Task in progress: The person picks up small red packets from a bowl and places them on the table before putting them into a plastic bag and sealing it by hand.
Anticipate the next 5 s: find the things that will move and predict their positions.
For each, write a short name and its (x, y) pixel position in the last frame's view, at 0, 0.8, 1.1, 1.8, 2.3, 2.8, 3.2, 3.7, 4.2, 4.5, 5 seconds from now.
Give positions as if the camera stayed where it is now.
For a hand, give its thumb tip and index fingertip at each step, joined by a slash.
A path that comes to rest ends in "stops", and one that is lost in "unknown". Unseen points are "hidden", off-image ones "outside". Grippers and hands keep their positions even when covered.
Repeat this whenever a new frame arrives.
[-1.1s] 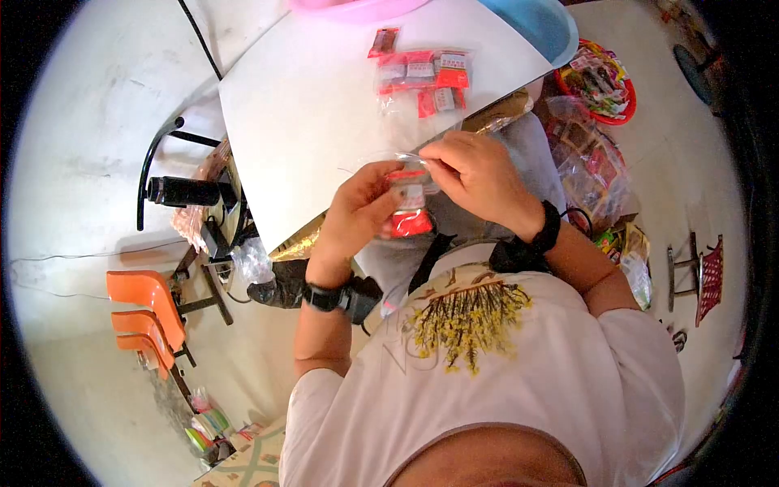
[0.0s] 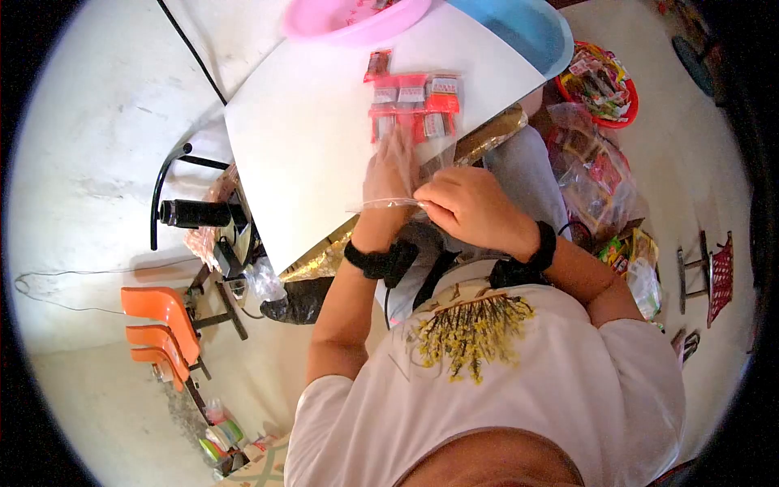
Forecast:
clear plastic zip bag: (408, 140) (416, 129) (412, 136) (405, 134) (413, 122) (410, 133) (402, 155) (400, 155) (389, 149) (388, 132) (387, 137)
left hand: (413, 159)/(407, 129) (380, 70)/(366, 69) (359, 77)/(353, 70) (410, 187)/(407, 171) (417, 146)/(411, 125) (409, 170)/(404, 142) (362, 212)/(366, 196) (362, 199)/(361, 191) (343, 187)/(335, 178) (320, 153)/(309, 142) (277, 127)/(269, 125)
right hand: (427, 205)/(426, 198) (449, 203)/(447, 195) (441, 202)/(439, 195) (422, 190)/(426, 180) (421, 197)/(422, 185) (421, 209)/(421, 198) (434, 226)/(431, 212) (457, 217)/(454, 206) (469, 149)/(471, 134) (462, 76)/(473, 59) (444, 27)/(470, 10)

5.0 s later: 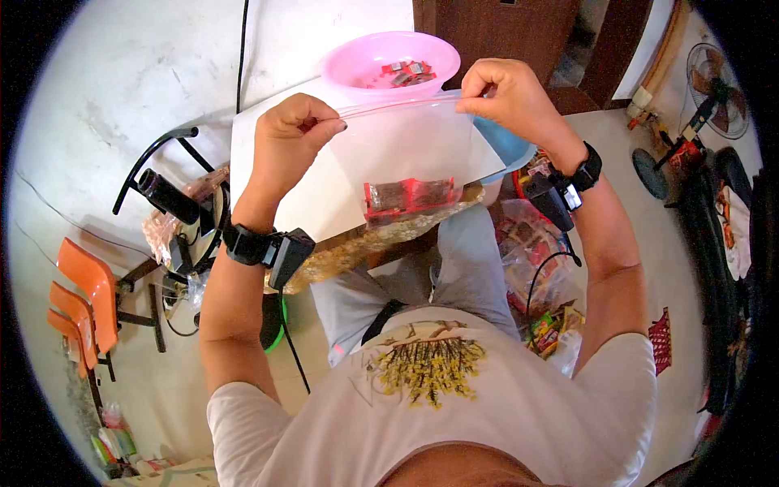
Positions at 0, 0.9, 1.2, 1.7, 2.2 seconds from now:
clear plastic zip bag: (408, 158) (398, 216) (391, 232) (386, 226) (374, 220)
left hand: (336, 127)/(333, 123) (325, 161)/(328, 137) (396, 186)/(389, 166) (322, 196)/(321, 194) (300, 183)/(297, 186)
right hand: (461, 105)/(477, 99) (429, 143)/(424, 152) (431, 160)/(431, 171) (435, 164)/(433, 173) (442, 161)/(437, 168)

